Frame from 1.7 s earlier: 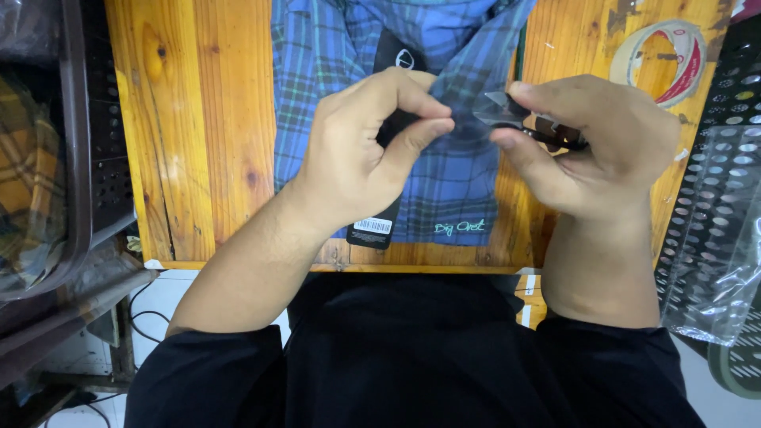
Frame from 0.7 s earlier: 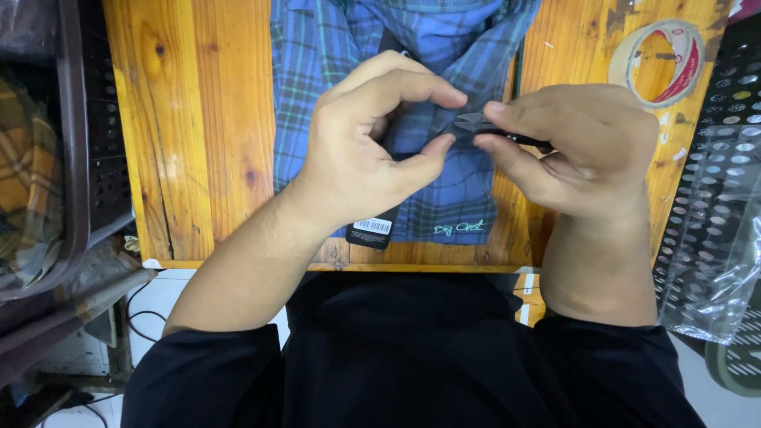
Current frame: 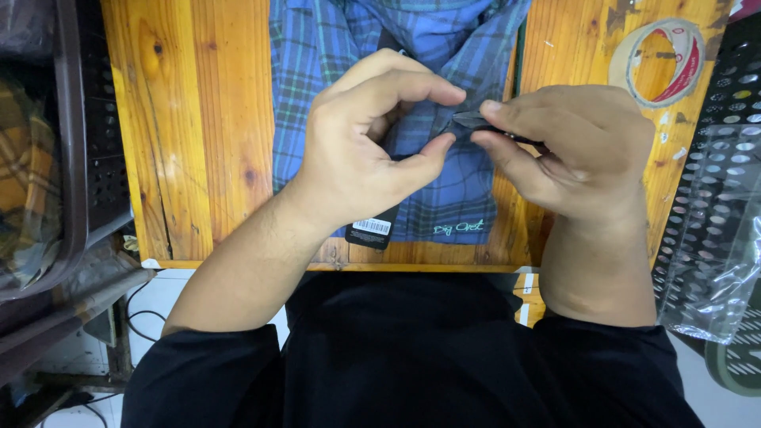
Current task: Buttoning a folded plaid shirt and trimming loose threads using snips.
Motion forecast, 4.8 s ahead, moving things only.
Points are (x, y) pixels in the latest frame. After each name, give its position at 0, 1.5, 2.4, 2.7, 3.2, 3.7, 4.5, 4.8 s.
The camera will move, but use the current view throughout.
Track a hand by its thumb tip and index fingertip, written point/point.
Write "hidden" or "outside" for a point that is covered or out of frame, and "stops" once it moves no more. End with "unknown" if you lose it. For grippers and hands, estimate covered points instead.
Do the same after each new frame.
right hand: (472, 131)/(489, 114) (473, 133)/(488, 111) (472, 129)/(489, 116) (475, 127)/(490, 113) (474, 133)/(495, 114) (468, 148)/(488, 125) stops

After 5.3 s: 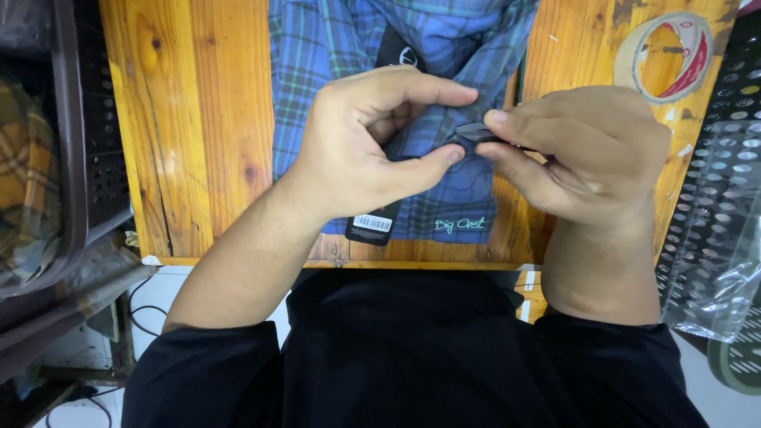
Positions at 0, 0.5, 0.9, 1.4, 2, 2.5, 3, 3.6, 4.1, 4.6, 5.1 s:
blue plaid shirt: (397, 103) (397, 104) (398, 104) (397, 104) (398, 104) (399, 105) (398, 105) (399, 104) (403, 101) (409, 99) (412, 91)
black thread snips: (504, 139) (502, 140) (503, 140) (512, 139) (507, 141) (501, 143) (501, 142) (532, 130) (535, 88) (552, 105) (573, 104)
left hand: (464, 150)/(467, 96) (463, 152)/(466, 98) (463, 152)/(466, 98) (464, 150)/(467, 99) (464, 150)/(467, 100) (465, 150)/(471, 101) (464, 152)/(471, 103) (468, 155)/(468, 113) (459, 121)/(451, 125) (467, 140)/(475, 78) (472, 169)/(502, 118)
right hand: (477, 145)/(500, 125) (476, 145)/(497, 124) (476, 145)/(497, 125) (480, 141)/(504, 122) (479, 146)/(500, 126) (477, 151)/(498, 128) (474, 148)/(495, 128) (500, 130)/(516, 105) (478, 87)/(495, 104) (501, 112)/(495, 106) (513, 116)/(510, 121)

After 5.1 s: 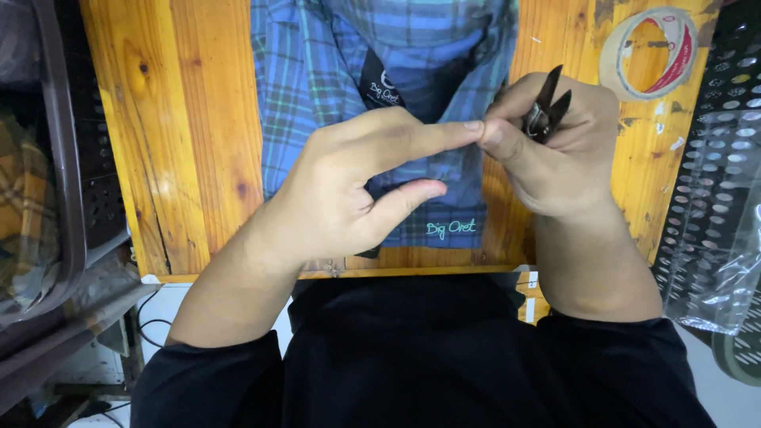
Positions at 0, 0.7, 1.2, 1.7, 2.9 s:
blue plaid shirt: (383, 109) (362, 121) (360, 117) (363, 118) (368, 119)
black thread snips: (543, 113) (479, 158) (456, 168) (451, 165) (453, 156)
left hand: (445, 184)/(469, 134) (429, 145)/(397, 119) (417, 156)/(404, 132) (421, 151)/(403, 130) (424, 146)/(422, 118)
right hand: (485, 128)/(485, 132) (453, 170)/(466, 123) (441, 175)/(452, 145) (439, 166)/(447, 146) (441, 162)/(453, 141)

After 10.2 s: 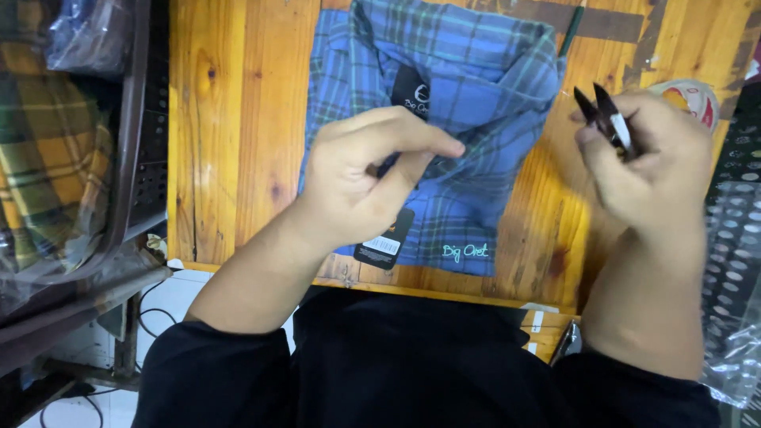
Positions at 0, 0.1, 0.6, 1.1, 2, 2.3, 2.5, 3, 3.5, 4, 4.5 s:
black thread snips: (610, 122) (593, 155) (520, 187) (516, 186) (512, 191) (511, 191) (509, 192) (510, 193) (513, 190) (515, 190) (534, 187)
left hand: (433, 142)/(456, 143) (449, 155)/(466, 146) (469, 165)/(479, 137) (468, 166)/(482, 142) (465, 165)/(482, 146) (465, 165)/(483, 146) (467, 164)/(482, 148) (467, 164)/(481, 147) (469, 163)/(483, 146) (471, 160)/(484, 147) (476, 164)/(486, 143)
right hand: (582, 126)/(580, 121) (564, 150)/(567, 128) (485, 187)/(512, 157) (479, 187)/(511, 159) (479, 187)/(508, 162) (480, 187)/(508, 162) (478, 187)/(506, 162) (481, 185)/(507, 163) (482, 182)/(510, 160) (483, 181)/(511, 157) (502, 180)/(534, 155)

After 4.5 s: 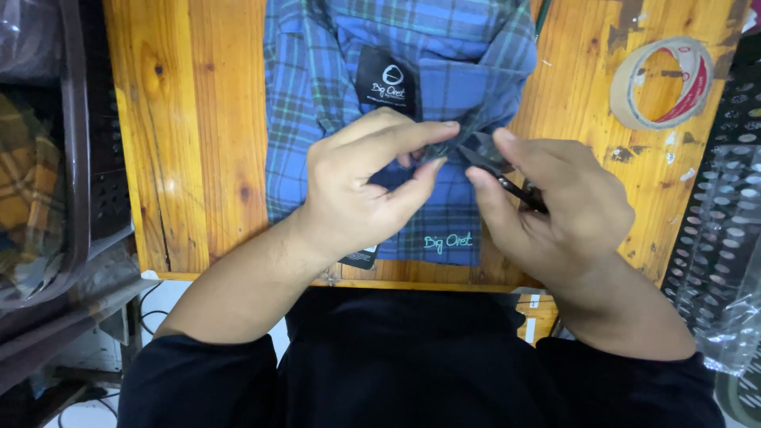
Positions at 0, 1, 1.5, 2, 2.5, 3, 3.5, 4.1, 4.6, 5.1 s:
black thread snips: (505, 177) (483, 177) (481, 177) (482, 178) (483, 177) (478, 174) (479, 174) (482, 178) (479, 176) (495, 175)
left hand: (444, 153)/(451, 130) (443, 154)/(450, 130) (441, 156)/(449, 126) (443, 161)/(447, 131) (444, 162)/(448, 131) (443, 160)/(447, 129) (445, 164)/(447, 129) stops
right hand: (476, 168)/(507, 138) (456, 179)/(475, 154) (454, 179)/(475, 152) (454, 180)/(473, 154) (456, 178)/(473, 155) (453, 171)/(471, 155) (453, 171)/(472, 158) (456, 177)/(473, 154) (454, 179)/(468, 156) (467, 169)/(486, 146)

